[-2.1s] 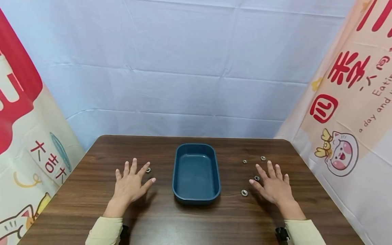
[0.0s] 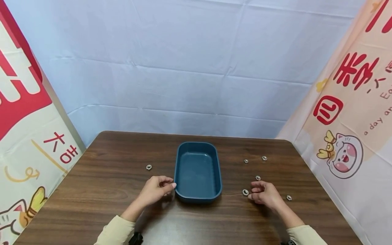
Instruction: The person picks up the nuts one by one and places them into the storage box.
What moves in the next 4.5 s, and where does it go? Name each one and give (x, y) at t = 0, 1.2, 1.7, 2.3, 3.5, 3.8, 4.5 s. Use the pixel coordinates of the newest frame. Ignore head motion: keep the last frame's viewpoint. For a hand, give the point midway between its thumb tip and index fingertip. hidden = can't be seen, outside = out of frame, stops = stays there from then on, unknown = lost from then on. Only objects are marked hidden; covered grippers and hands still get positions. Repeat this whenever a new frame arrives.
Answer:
large silver hex nut: (246, 192) (245, 192) (245, 193) (245, 187) (235, 175) (232, 172) (223, 164)
right hand: (255, 190) (248, 193) (248, 195) (248, 190) (239, 177) (237, 173) (227, 165)

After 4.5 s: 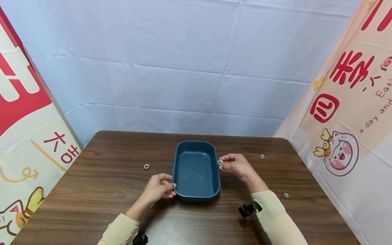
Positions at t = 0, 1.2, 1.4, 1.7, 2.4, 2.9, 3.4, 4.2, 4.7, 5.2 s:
large silver hex nut: (220, 162) (204, 152) (202, 150) (198, 149) (188, 150) (186, 154) stops
right hand: (224, 164) (209, 153) (206, 152) (203, 151) (193, 151) (190, 156) (188, 157) (191, 155) (188, 160) (189, 158)

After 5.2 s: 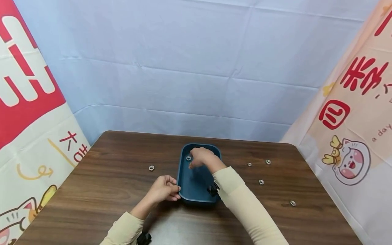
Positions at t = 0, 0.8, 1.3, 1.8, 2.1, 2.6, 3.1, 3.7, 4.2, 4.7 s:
right hand: (194, 161) (206, 166) (218, 168) (228, 171) (234, 173) (241, 176) (248, 176) (250, 165) (254, 160) (255, 162)

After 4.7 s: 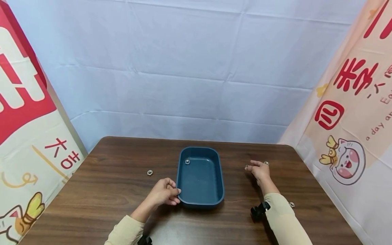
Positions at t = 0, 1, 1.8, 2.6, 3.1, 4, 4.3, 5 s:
small silver hex nut: (247, 165) (247, 167) (246, 165) (241, 164) (235, 161) (221, 157) (216, 159) (207, 156)
right hand: (253, 164) (251, 168) (250, 165) (246, 163) (240, 162) (225, 158) (220, 159) (211, 157)

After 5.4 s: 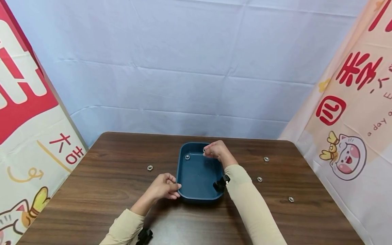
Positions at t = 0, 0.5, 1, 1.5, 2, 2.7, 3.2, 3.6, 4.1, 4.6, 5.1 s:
small silver hex nut: (205, 150) (199, 154) (196, 156) (192, 157) stops
right hand: (208, 152) (203, 156) (201, 157) (199, 157) (199, 156) (197, 159) (199, 163) (204, 168) (215, 172) (227, 175) (237, 177)

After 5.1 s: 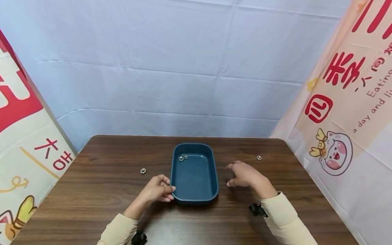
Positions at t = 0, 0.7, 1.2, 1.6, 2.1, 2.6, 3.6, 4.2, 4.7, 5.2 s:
medium silver hex nut: (253, 178) (253, 178) (253, 178) (253, 178) (253, 178) (253, 178) (252, 175) (244, 170) (234, 163) (224, 157)
right hand: (231, 176) (245, 176) (249, 172) (251, 171) (255, 176) (255, 181) (255, 175) (247, 170) (238, 164) (228, 159)

